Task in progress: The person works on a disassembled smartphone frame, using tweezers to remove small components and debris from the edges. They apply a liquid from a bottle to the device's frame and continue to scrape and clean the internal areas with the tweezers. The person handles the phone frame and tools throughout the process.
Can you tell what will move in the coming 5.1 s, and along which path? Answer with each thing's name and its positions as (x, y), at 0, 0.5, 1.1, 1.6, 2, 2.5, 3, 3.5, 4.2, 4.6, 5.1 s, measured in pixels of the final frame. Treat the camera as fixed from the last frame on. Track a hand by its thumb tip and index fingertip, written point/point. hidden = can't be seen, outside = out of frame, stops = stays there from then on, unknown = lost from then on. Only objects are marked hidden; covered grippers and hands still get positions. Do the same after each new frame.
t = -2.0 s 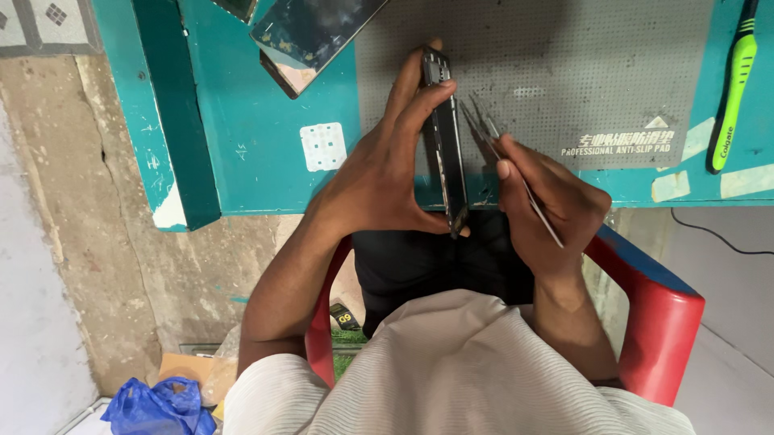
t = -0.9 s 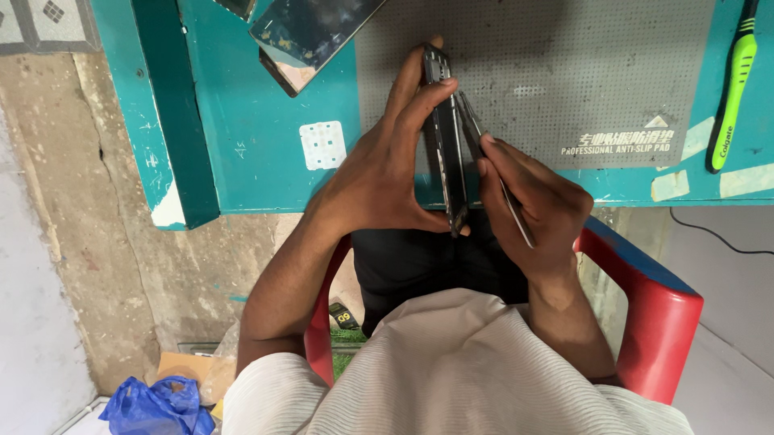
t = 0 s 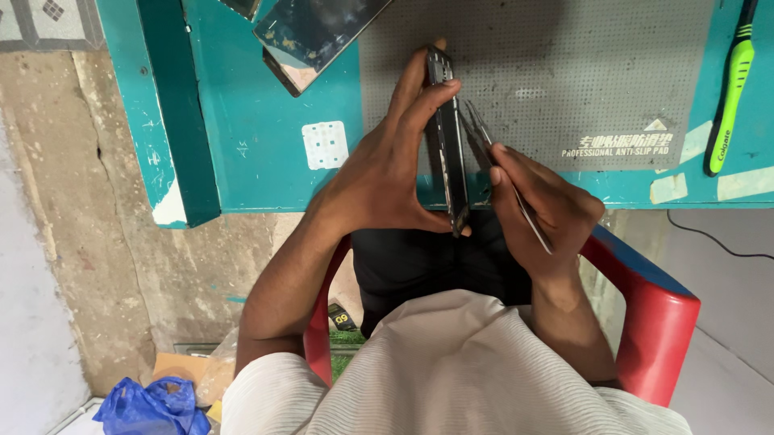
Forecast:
metal tweezers: (508, 176) (509, 182) (527, 179) (512, 189) (525, 190) (530, 194) (519, 182) (511, 185) (529, 188) (519, 181) (520, 184)
left hand: (463, 232)/(447, 84) (462, 232)/(445, 83) (466, 237)/(457, 89) (465, 238)/(477, 113) (465, 239)/(482, 110) (467, 238)/(474, 106) stops
right hand: (495, 169)/(506, 146) (500, 172)/(506, 153) (512, 178)/(529, 158) (503, 192)/(511, 182) (516, 190)/(521, 186) (518, 203)/(528, 181) (497, 189)/(512, 177) (490, 186)/(499, 185) (514, 198)/(523, 180) (507, 189)/(515, 171) (507, 194)/(516, 178)

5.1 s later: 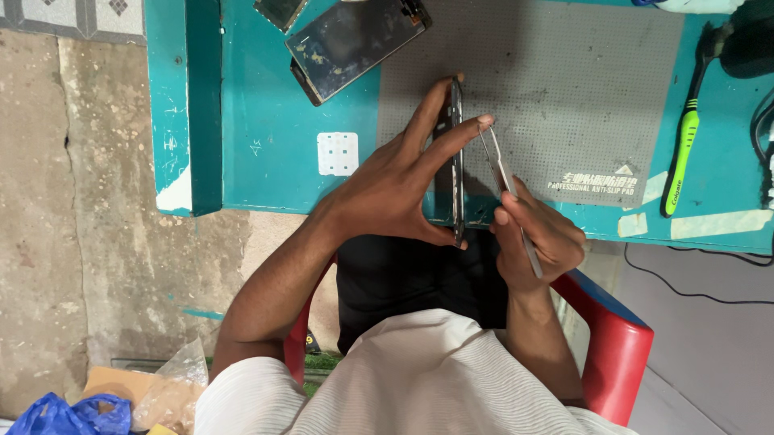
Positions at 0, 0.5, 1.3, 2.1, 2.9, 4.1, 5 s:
left hand: (459, 251)/(482, 123) (458, 251)/(483, 122) (458, 250)/(491, 140) (460, 249)/(473, 111) (458, 253)/(479, 118) (457, 252)/(476, 119) (456, 249)/(484, 127)
right hand: (499, 207)/(509, 193) (502, 208)/(511, 195) (496, 199)/(504, 193) (496, 208)/(500, 204) (488, 207)/(499, 198) (493, 202)/(500, 197) (484, 205)/(489, 211)

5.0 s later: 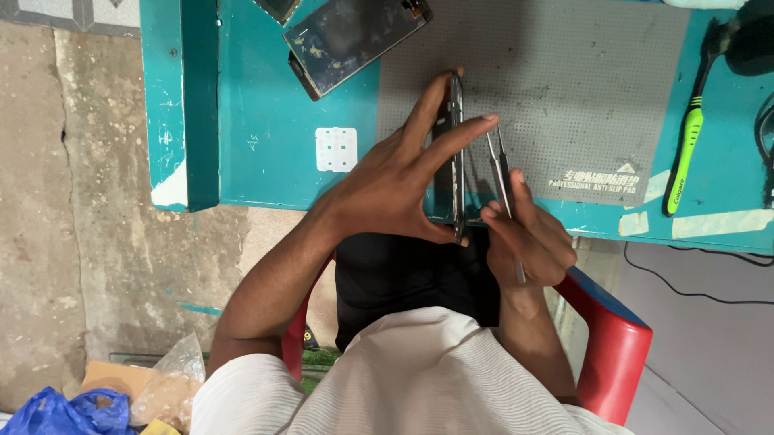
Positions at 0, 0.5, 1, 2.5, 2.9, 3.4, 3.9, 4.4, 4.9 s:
metal tweezers: (508, 203) (508, 207) (511, 209) (501, 201) (499, 201) (519, 199) (513, 196) (500, 212) (489, 212)
left hand: (457, 247)/(488, 124) (459, 248)/(481, 117) (457, 245)/(488, 125) (464, 243)/(454, 92) (467, 241)/(454, 94) (466, 243)/(453, 93) (468, 238)/(457, 89) stops
right hand: (486, 202)/(491, 209) (486, 206)/(492, 215) (494, 210)/(499, 218) (493, 192)/(502, 179) (489, 188)/(499, 176) (503, 192)/(521, 167) (505, 195)/(511, 171) (497, 215)/(506, 190) (487, 218)/(493, 193)

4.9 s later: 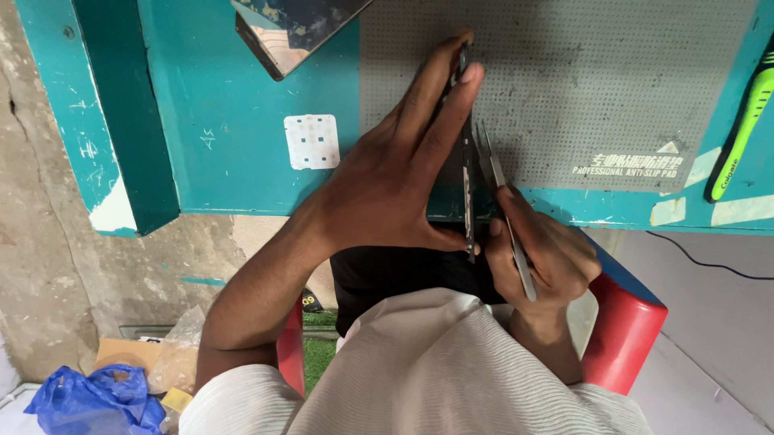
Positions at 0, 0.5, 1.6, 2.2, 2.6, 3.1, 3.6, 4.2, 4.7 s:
metal tweezers: (504, 211) (504, 211) (510, 206) (509, 204) (510, 203) (511, 201) (516, 202) (512, 197) (510, 195)
right hand: (502, 216)/(511, 189) (500, 213)/(509, 185) (505, 209)/(518, 182) (506, 206)/(515, 183) (504, 205)/(517, 178) (506, 202)/(518, 176) (508, 201)/(523, 174) (506, 200)/(519, 173) (506, 200)/(516, 168)

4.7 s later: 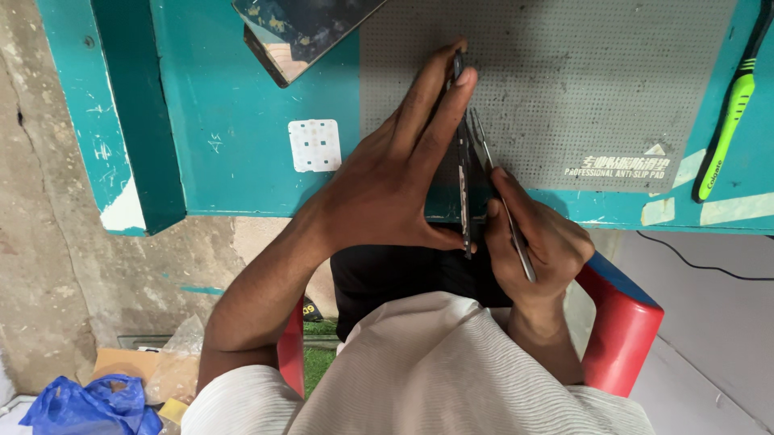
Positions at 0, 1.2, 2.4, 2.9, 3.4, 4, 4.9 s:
black smartphone frame: (464, 156) (463, 154) (440, 204) (447, 224) (452, 221) (463, 221) (473, 216)
metal tweezers: (502, 196) (524, 185) (549, 78) stops
left hand: (486, 247)/(460, 77) (476, 247)/(461, 77) (459, 295)/(387, 183) (455, 293)/(394, 229) (459, 282)/(419, 215) (459, 265)/(449, 210) (446, 283)/(478, 188)
right hand: (498, 201)/(507, 169) (513, 188)/(528, 159) (518, 165)/(526, 129) (505, 170)/(513, 161) (499, 161)/(509, 162) (505, 154)/(514, 159) (567, 126)/(561, 135)

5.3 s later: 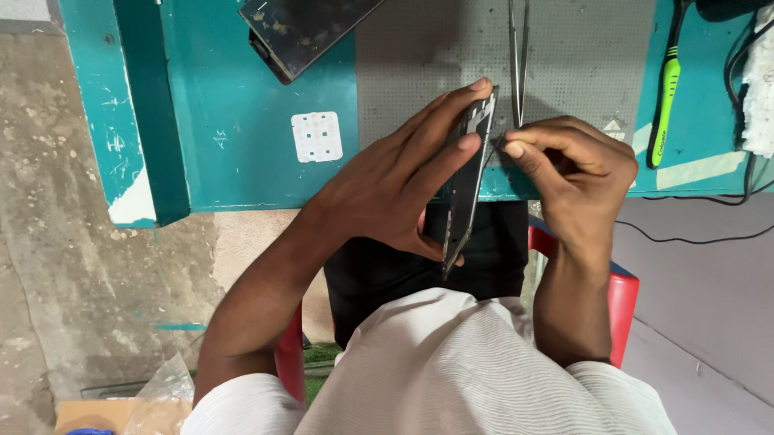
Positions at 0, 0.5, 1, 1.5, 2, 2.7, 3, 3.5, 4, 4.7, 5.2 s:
black smartphone frame: (468, 180) (470, 177) (464, 186) (462, 187) (461, 186) (465, 190) (463, 191) (468, 183) (464, 181) (462, 178) (465, 165)
left hand: (465, 266)/(465, 143) (464, 276)/(455, 143) (457, 286)/(443, 142) (455, 284)/(433, 138) (453, 285)/(430, 144) (449, 283)/(437, 146) (447, 298)/(444, 152) (453, 283)/(445, 135) (453, 285)/(439, 139) (455, 279)/(447, 128) (467, 264)/(461, 117)
right hand: (509, 143)/(517, 133) (517, 147)/(522, 138) (518, 153)/(513, 146) (512, 164)/(504, 162) (508, 169)/(502, 162) (508, 170)/(507, 170) (501, 173)/(500, 172) (501, 167)/(508, 161) (496, 164)/(510, 155) (495, 153)/(498, 147) (494, 144)/(490, 137)

